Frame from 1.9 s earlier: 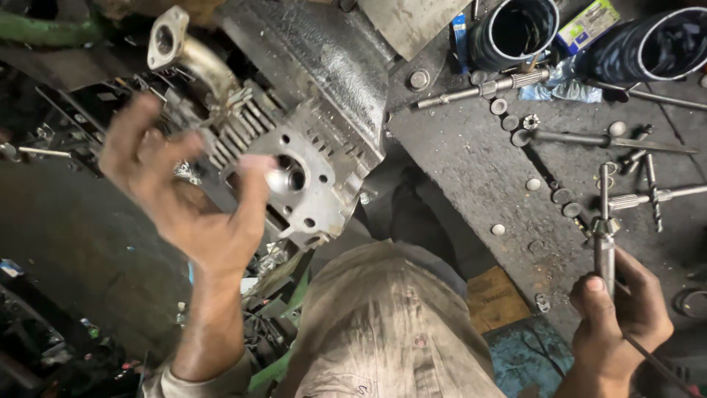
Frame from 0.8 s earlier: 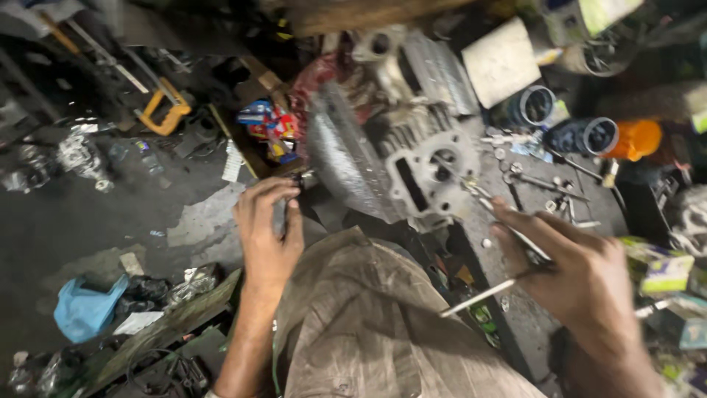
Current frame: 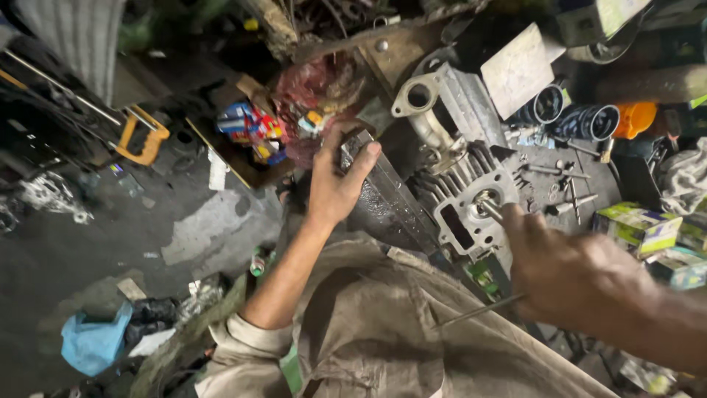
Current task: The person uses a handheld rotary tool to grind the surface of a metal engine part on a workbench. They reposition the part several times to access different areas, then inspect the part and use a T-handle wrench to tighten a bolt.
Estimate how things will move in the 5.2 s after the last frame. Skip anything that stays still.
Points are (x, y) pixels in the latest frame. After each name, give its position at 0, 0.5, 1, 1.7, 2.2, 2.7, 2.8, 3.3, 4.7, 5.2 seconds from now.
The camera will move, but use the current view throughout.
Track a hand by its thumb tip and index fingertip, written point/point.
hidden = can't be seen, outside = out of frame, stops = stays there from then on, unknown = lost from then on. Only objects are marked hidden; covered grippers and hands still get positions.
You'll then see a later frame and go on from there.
steel T-handle cutter tool: (499, 217) (504, 219) (465, 199) (519, 236) (459, 197) (506, 233) (500, 225) (602, 338) hidden hidden
left hand: (376, 148)/(364, 133) (405, 196)/(387, 177) (443, 327)/(427, 297) (640, 205)/(588, 170) (443, 308)/(414, 299) (638, 203)/(644, 150) (599, 216)/(599, 187) (525, 130)/(538, 108) (305, 159)/(301, 152) (317, 149)/(285, 130)
right hand: (531, 264)/(519, 212) (605, 225)/(577, 190) (506, 259)/(500, 193) (536, 231)/(509, 205) (509, 253)/(498, 194) (528, 247)/(510, 239) (532, 224)/(513, 228) (673, 392)/(637, 368) unknown

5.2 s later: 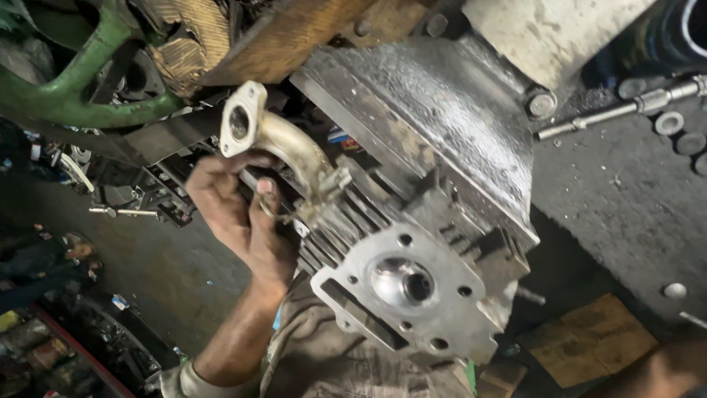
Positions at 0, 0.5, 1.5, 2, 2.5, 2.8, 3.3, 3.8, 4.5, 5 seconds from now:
steel T-handle cutter tool: hidden hidden outside outside outside outside (560, 309) (507, 181) (571, 218) (586, 283)
left hand: (269, 183)/(235, 168) (254, 150)/(234, 138) (309, 147)/(289, 139) (282, 145)/(267, 141) (284, 132)/(267, 129) (283, 112)/(265, 114) (496, 340)/(549, 285) (494, 215)/(497, 201) (577, 245)/(564, 242) (585, 297)/(574, 282)

